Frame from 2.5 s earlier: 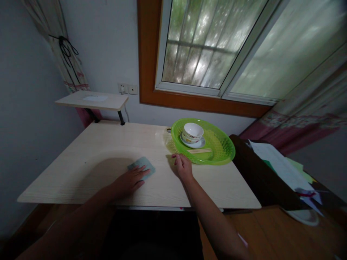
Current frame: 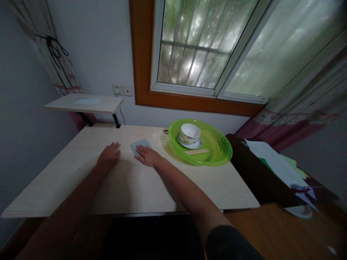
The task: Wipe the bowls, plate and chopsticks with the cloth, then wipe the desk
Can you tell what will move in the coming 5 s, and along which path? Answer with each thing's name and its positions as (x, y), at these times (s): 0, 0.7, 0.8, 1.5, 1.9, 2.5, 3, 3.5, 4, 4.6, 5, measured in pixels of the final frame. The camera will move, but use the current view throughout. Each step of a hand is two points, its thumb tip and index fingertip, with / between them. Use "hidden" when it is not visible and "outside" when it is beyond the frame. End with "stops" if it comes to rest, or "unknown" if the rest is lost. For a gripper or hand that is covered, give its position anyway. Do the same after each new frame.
small blue-grey cloth: (141, 147) (164, 152) (163, 157) (158, 170) (157, 169) (150, 160) (163, 134) (171, 135) (169, 136) stops
left hand: (119, 151)/(120, 145) (118, 151)/(120, 146) (120, 153)/(123, 147) (149, 175)/(155, 173) (150, 170)/(153, 170) (141, 158)/(142, 152) (135, 154)/(136, 150) (136, 154)/(137, 152) (136, 155)/(139, 154) stops
right hand: (137, 158)/(136, 152) (157, 160)/(159, 152) (158, 167)/(159, 158) (168, 169)/(164, 167) (156, 183)/(157, 172) (155, 161)/(154, 160) (169, 129)/(171, 129) (178, 137)/(181, 134) (172, 136)/(173, 132) (167, 137)/(169, 132) (168, 138)/(170, 132)

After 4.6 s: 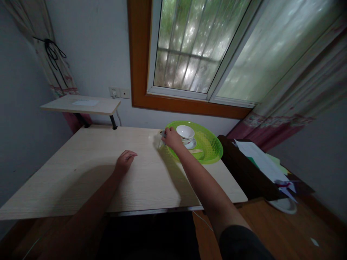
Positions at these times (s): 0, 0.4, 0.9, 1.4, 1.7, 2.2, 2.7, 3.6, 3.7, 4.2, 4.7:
left hand: (134, 156)/(137, 156) (134, 156)/(137, 157) (134, 156)/(136, 157) (134, 156)/(137, 156) (136, 159)/(140, 156) (135, 179)/(139, 161) (145, 177)/(148, 159) stops
right hand: (164, 138)/(166, 133) (164, 138)/(166, 133) (163, 137)/(167, 132) (164, 169)/(161, 166) (164, 169)/(161, 165) (157, 177)/(154, 162) (151, 178)/(148, 159) unknown

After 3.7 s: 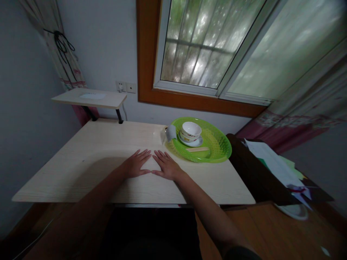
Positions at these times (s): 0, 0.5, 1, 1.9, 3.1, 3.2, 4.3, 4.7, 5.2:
small blue-grey cloth: (171, 132) (171, 132) (171, 132) (172, 131) (140, 134) (134, 135) (139, 129) (155, 133) (156, 132)
green plastic basket: (200, 140) (200, 140) (200, 140) (200, 140) (167, 142) (162, 142) (159, 143) stops
white bowl with dark markings: (191, 130) (191, 130) (191, 130) (192, 130) (163, 130) (157, 131) (154, 131) stops
white patterned bowl: (190, 136) (190, 136) (190, 136) (190, 136) (162, 138) (157, 139) (153, 139) stops
white bowl with red flowers: (190, 139) (190, 139) (190, 139) (190, 139) (162, 141) (157, 142) (154, 142) stops
small white plate: (191, 142) (191, 142) (191, 142) (193, 142) (166, 143) (161, 144) stops
wooden chopsticks: (197, 149) (197, 149) (197, 149) (198, 149) (167, 152) (162, 152) (158, 152) stops
left hand: (150, 172)/(152, 156) (150, 172)/(152, 156) (149, 172)/(152, 156) (162, 144)/(171, 138) (136, 148)/(144, 145) (130, 149)/(138, 146) (136, 123)/(138, 120) (153, 127)/(154, 125) (154, 128)/(154, 125)

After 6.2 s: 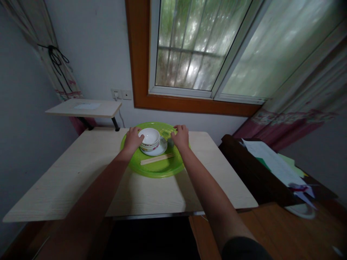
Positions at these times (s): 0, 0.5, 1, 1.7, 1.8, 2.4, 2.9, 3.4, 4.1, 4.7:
white bowl with dark markings: (149, 137) (149, 138) (151, 138) (165, 127) (166, 128) (166, 130) (166, 130) (166, 132) (168, 133) (169, 137)
white patterned bowl: (150, 146) (150, 146) (150, 146) (152, 139) (152, 139) (151, 140) (156, 146) (162, 154) (162, 162) (161, 161)
left hand: (142, 135)/(142, 131) (143, 139)/(143, 138) unknown
right hand: (174, 132)/(174, 128) (161, 141)/(157, 136) (159, 146)/(159, 143) (166, 135)/(169, 135) (167, 136)/(170, 135) (167, 137)/(170, 136) (167, 136)/(170, 135) (167, 139)/(170, 137) (169, 141)/(170, 141) (172, 143)/(171, 143)

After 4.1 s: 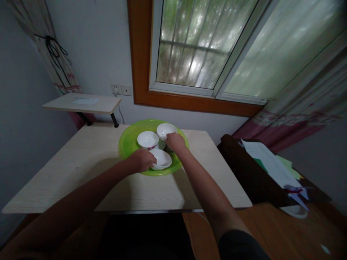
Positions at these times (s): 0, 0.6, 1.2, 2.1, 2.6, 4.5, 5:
white bowl with dark markings: (166, 131) (168, 136) (166, 137) (165, 137) (165, 137) (168, 141) (168, 141)
wooden chopsticks: (153, 157) (153, 157) (153, 157) (153, 157) (153, 157) (142, 160) (142, 159)
left hand: (151, 165)/(153, 165) (147, 149)/(148, 147) (140, 144)/(140, 146) (140, 145)/(139, 147) (141, 146)/(140, 146) (126, 143)/(124, 131) (124, 143)/(125, 132)
right hand: (168, 139)/(168, 139) (171, 142)/(170, 142) (168, 144)/(168, 143) (170, 153)/(171, 152) (172, 149)/(173, 150) (188, 148)/(184, 147) (182, 154)/(180, 152)

